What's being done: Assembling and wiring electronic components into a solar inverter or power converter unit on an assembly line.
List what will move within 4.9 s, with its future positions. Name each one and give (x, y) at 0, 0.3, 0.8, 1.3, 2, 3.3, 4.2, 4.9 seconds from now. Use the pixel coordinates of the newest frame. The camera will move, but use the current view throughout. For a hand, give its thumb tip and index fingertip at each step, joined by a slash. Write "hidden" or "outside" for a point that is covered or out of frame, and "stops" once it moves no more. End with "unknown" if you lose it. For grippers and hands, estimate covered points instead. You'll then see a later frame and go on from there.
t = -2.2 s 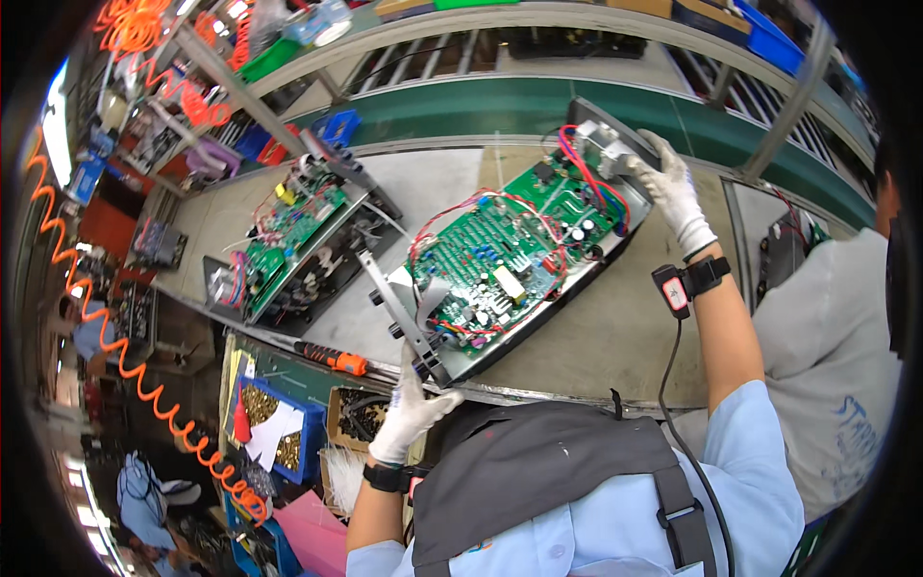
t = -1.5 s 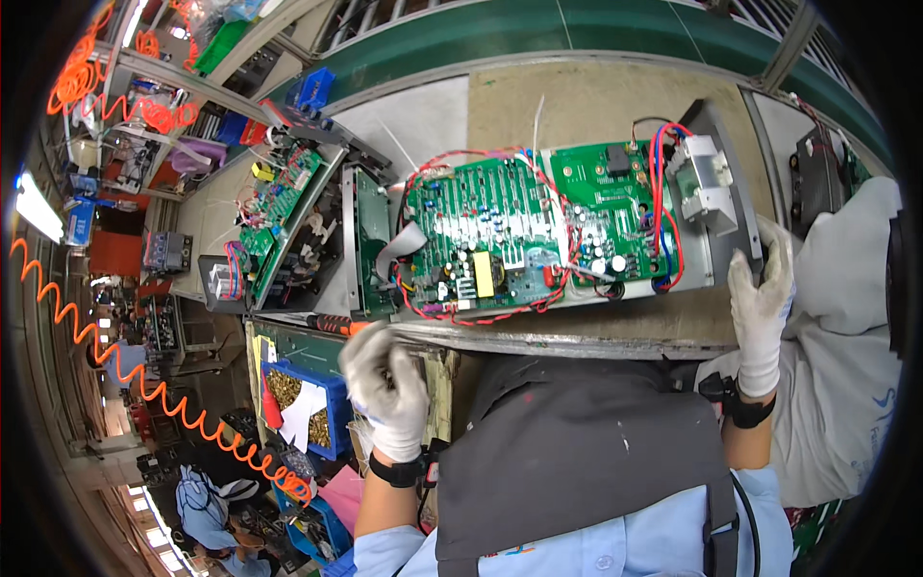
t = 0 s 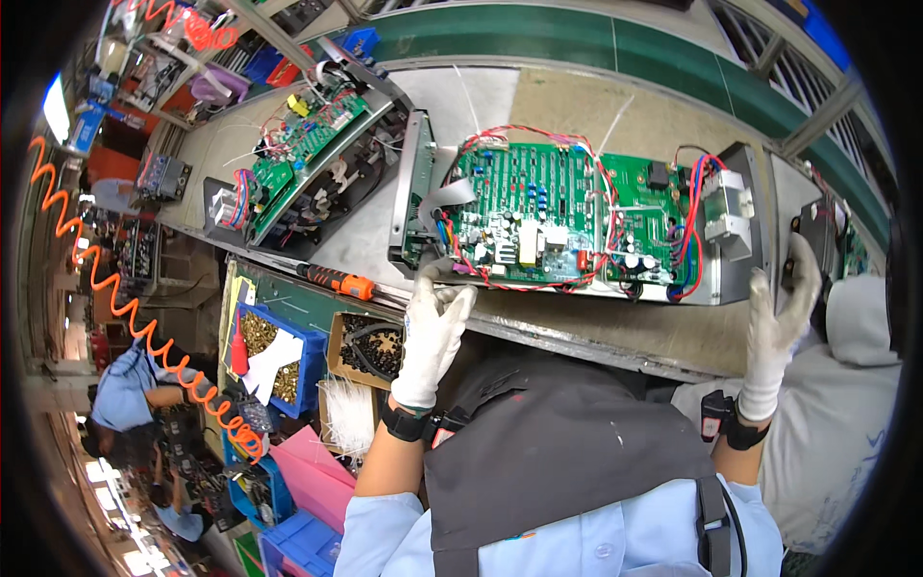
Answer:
inverter unit with knob control panel: (574, 219) (550, 203) (560, 198) (546, 232) (503, 229) (415, 135) (507, 156) (557, 203)
left hand: (468, 289)/(450, 259) (468, 301)/(452, 264) (474, 287)/(477, 270) (479, 280)/(480, 258) (289, 125)/(294, 118) (352, 78)/(355, 77) (328, 70)/(310, 75) (284, 114)/(290, 85)
right hand: (767, 270)/(793, 240) (524, 248)/(493, 216) (473, 229)/(467, 218) (480, 219)/(478, 210) (469, 200)/(470, 190) (488, 219)/(483, 207) (466, 215)/(467, 210) (753, 232)/(773, 201)

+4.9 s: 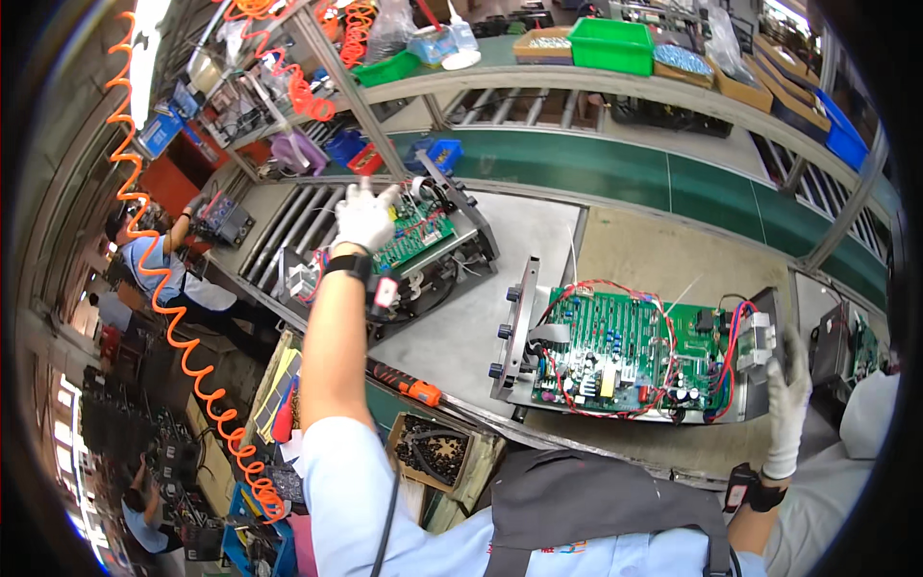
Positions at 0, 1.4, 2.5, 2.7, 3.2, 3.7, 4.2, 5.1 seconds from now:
inverter unit with knob control panel: (635, 351) (613, 360) (640, 325) (640, 297) (638, 299) stops
orange and black electric screwdriver: (407, 384) (407, 384) hidden hidden hidden (451, 439) (284, 507) (317, 514)
left hand: (381, 215)/(390, 188) (467, 372)/(478, 360) (477, 339)/(469, 344) (642, 303)/(629, 307) (736, 312)/(721, 329) (447, 415)/(454, 422) (288, 503)/(253, 480) (325, 561)/(299, 549)
right hand: (774, 359)/(791, 329) (747, 388)/(768, 362) (747, 349)/(753, 355) (724, 363)/(738, 364) (717, 377)/(726, 361) (684, 493)/(678, 485) (632, 517)/(629, 502) (622, 517)/(619, 505)

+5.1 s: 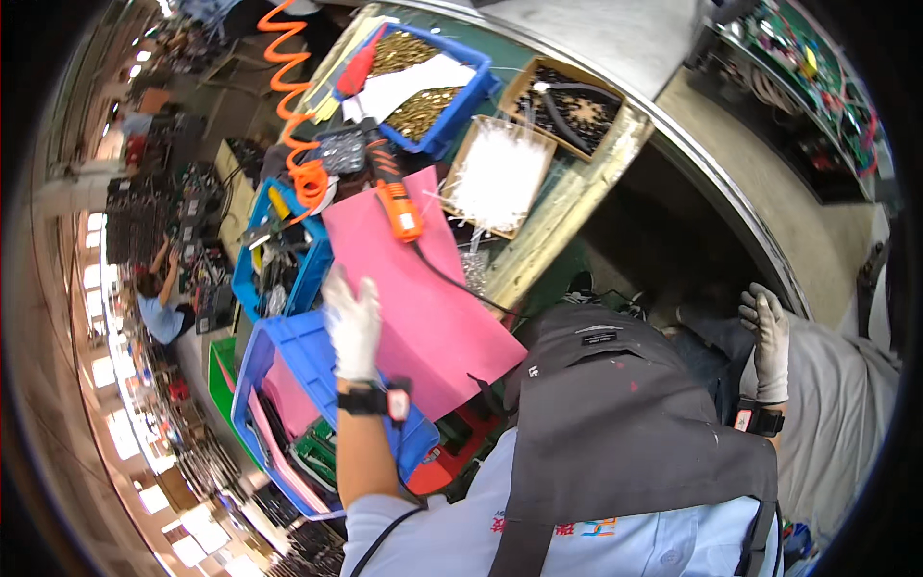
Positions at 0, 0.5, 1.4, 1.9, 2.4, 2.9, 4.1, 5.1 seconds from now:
inverter unit with knob control panel: (793, 94) (793, 94) (782, 63) (794, 57) (841, 95) stops
inverter unit without front panel: (880, 322) (880, 322) (880, 322) (880, 322) (880, 322) (880, 322) (880, 292) (856, 288)
gray pallet board: hidden hidden hidden hidden hidden hidden (865, 316) (882, 325)
left hand: (374, 281)/(339, 265) (410, 273)/(369, 263) (731, 7)/outside outside (840, 272)/(858, 245) (823, 289)/(843, 236) (838, 241)/(832, 236) (818, 282)/(817, 266)
right hand: (764, 293)/(752, 284) (709, 248)/(705, 232) (809, 176)/(824, 196) (801, 167)/(816, 173) (819, 242)/(824, 228) (859, 289)/(861, 279) (825, 308)/(832, 317) (870, 380)/(866, 383)

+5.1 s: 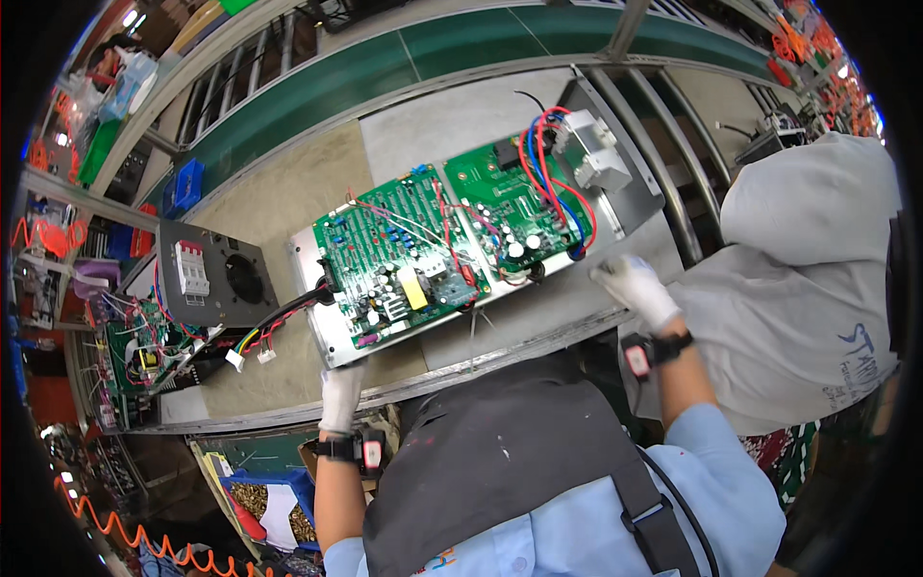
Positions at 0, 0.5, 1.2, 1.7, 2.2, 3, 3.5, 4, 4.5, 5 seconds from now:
gray pallet board: (498, 231) (468, 187) stops
left hand: (355, 360)/(346, 349) (458, 288)/(455, 261) (354, 206)/(354, 198) (274, 177)/(278, 163) (280, 168)/(263, 148) (457, 275)/(460, 260) (323, 225)/(302, 173) (380, 280)/(375, 268) (348, 338)/(347, 324) (356, 335)/(351, 318)
right hand: (592, 267)/(604, 267) (483, 213)/(469, 186) (478, 157)/(477, 156) (415, 229)/(414, 224) (482, 215)/(492, 225) outside (369, 160)/(367, 162) (378, 261)/(373, 249) (336, 204)/(359, 197) (334, 203)/(358, 196)

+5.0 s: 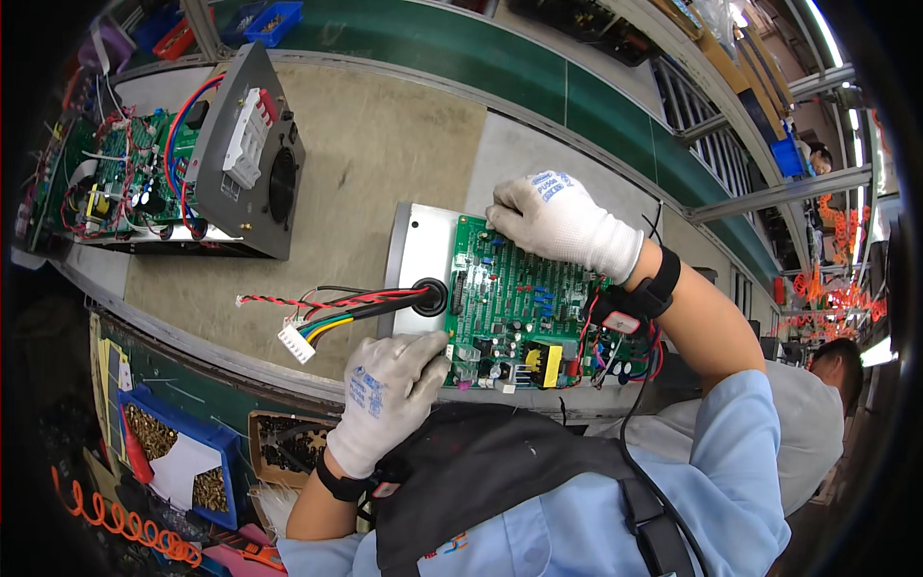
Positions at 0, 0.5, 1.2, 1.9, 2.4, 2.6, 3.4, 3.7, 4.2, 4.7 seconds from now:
inverter unit without front panel: (541, 310) (541, 310) (541, 310) (541, 310) (541, 310) (541, 310) (541, 310) (541, 310) (522, 294) (542, 291)
left hand: (438, 363)/(442, 342) (436, 358)/(442, 338) (370, 330)/(371, 310) (462, 270)/(462, 263) (457, 346)/(464, 330) (432, 368)/(423, 362) (423, 354)/(392, 362) (430, 349)/(407, 348) (416, 331)/(409, 325) (328, 364)/(321, 334)
right hand: (494, 213)/(509, 220) (500, 213)/(512, 224) (487, 224)/(505, 208) (502, 279)/(479, 256) (512, 385)/(488, 352) (551, 376)/(554, 314) (619, 364)/(620, 337) (708, 340)/(720, 316) (698, 324)/(700, 298) (595, 402)/(605, 353)

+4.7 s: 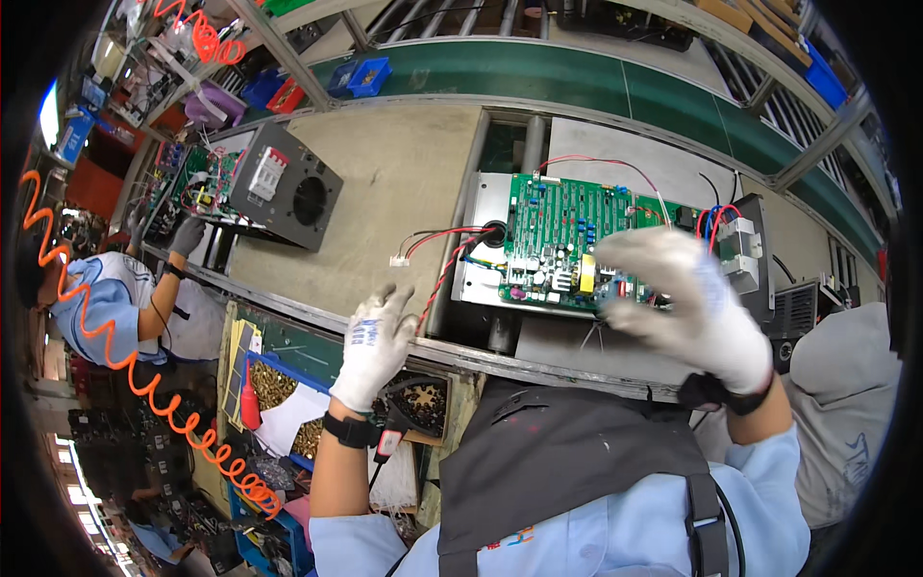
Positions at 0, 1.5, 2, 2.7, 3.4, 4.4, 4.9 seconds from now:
left hand: (409, 314)/(407, 291) (514, 293)/(514, 288) (507, 299)/(516, 294) (511, 302)/(516, 293) (420, 256)/(392, 233) (544, 181)/(551, 189) (517, 174)/(526, 169)
right hand: (620, 312)/(618, 254) (651, 324)/(644, 292) (748, 270)/(747, 246) (758, 266)/(753, 248) (787, 227)/(778, 207) (550, 152)/(546, 161) (528, 149)/(516, 160)

